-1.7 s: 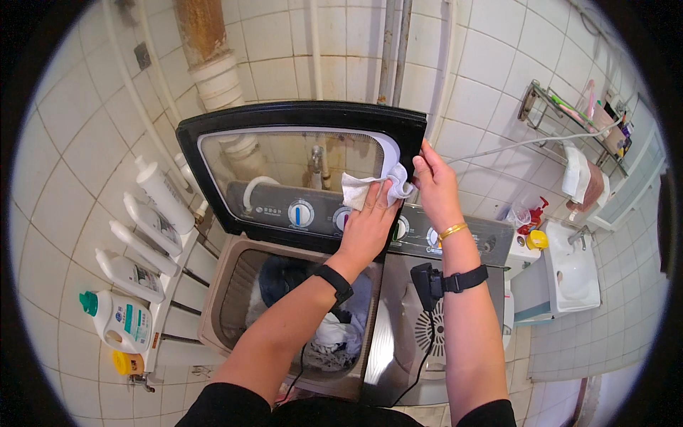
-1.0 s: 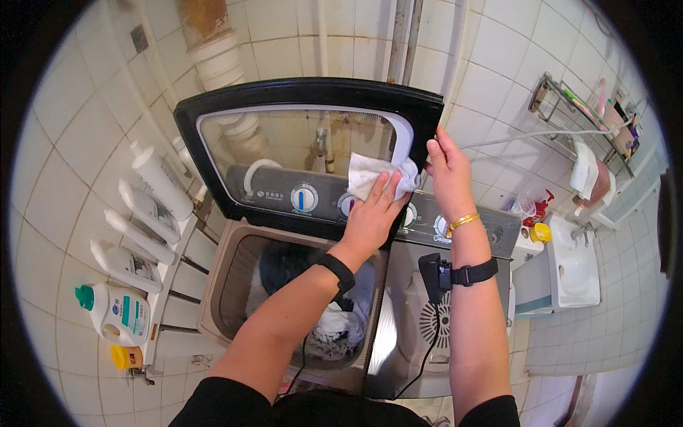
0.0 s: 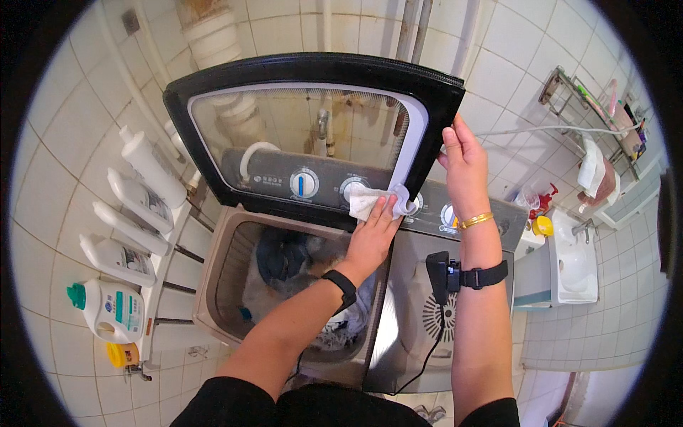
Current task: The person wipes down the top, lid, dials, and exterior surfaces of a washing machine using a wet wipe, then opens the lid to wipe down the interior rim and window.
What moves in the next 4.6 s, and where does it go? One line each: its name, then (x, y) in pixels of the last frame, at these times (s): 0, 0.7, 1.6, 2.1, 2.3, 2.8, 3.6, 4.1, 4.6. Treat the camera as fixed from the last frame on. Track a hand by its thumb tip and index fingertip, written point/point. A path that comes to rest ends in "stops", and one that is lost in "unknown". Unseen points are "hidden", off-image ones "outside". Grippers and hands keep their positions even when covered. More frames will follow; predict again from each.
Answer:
white wet wipe: (378, 202) (328, 210) (379, 235) (352, 214) (384, 227) (311, 217) (323, 233) (302, 225) (309, 235)
left hand: (384, 233)/(401, 213) (327, 237)/(341, 224) (385, 257)/(393, 249) (355, 242)/(364, 231) (377, 246)/(388, 237) (312, 224)/(316, 218) (316, 230)/(305, 219) (314, 242)/(313, 221) (307, 233)/(309, 218)

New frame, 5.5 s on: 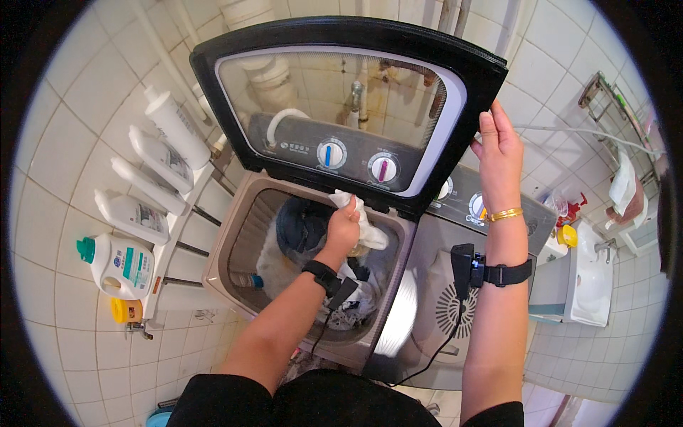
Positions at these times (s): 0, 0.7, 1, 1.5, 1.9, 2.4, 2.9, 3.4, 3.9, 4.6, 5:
white wet wipe: (359, 219) (393, 217) (400, 221) (423, 217) (413, 225) (394, 225) (402, 225) (402, 227) (397, 231) stops
left hand: (359, 215)/(356, 197) (398, 238)/(413, 217) (395, 234)/(411, 220) (421, 220)/(426, 200) (406, 234)/(419, 214) (385, 240)/(402, 218) (397, 238)/(408, 218) (400, 234)/(412, 216) (394, 230)/(398, 211) (396, 246)/(404, 227) (399, 241)/(411, 227)

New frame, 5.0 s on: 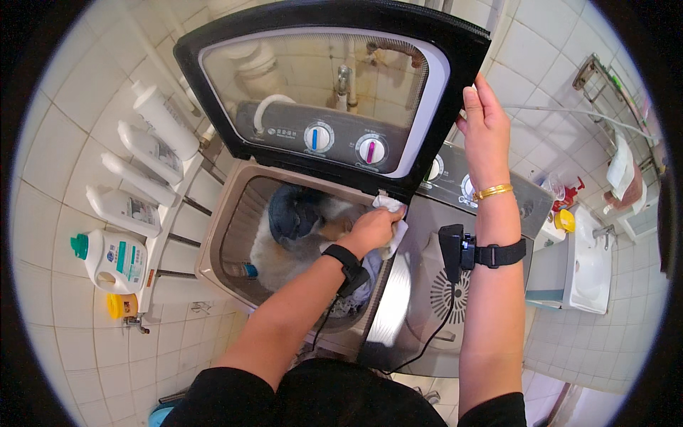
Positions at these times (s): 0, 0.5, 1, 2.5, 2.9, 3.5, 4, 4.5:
white wet wipe: (392, 216) (373, 278) (350, 187) (328, 189) (310, 197) (287, 167) (300, 169) (294, 178)
left hand: (390, 225)/(403, 210) (377, 283)/(388, 263) (345, 190)/(349, 175) (326, 199)/(338, 182) (309, 200)/(313, 181) (284, 174)/(291, 163) (295, 177)/(302, 165) (291, 185)/(292, 168)
right hand: (465, 85)/(469, 70) (467, 88)/(469, 73) (468, 104)/(470, 95) (473, 110)/(478, 101) (470, 107)/(474, 97) (472, 108)/(477, 98) (476, 111)/(488, 109) (476, 111)/(483, 104)

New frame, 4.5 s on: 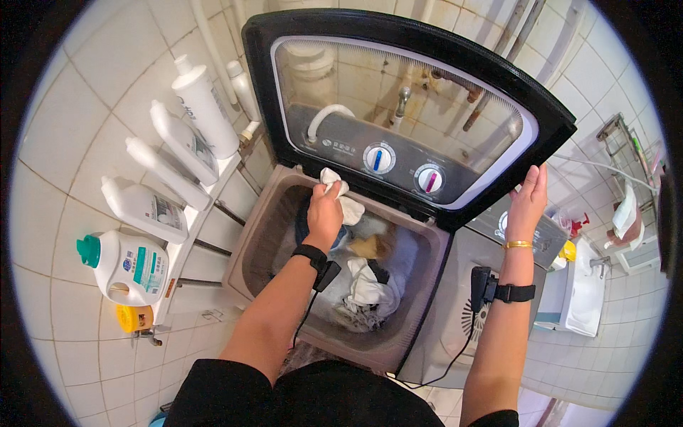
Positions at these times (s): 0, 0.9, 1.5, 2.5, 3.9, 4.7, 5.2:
white wet wipe: (339, 193) (324, 189) (338, 190) (320, 189) (287, 91) (404, 56) (508, 104)
left hand: (336, 201)/(338, 183) (332, 200)/(333, 187) (335, 209)/(340, 187) (325, 202)/(323, 177) (285, 90)/(278, 64) (421, 91)/(431, 53) (506, 135)/(536, 110)

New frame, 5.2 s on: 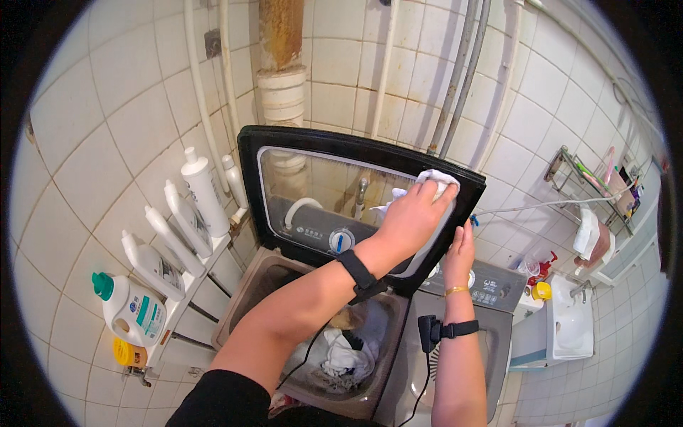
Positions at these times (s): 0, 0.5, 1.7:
white wet wipe: (429, 185) (327, 139) (265, 203)
left hand: (431, 209)/(452, 183) (326, 151)/(338, 132) (258, 197)/(248, 190)
right hand: (459, 226)/(463, 214) (462, 225)/(467, 215) (472, 228)/(481, 221)

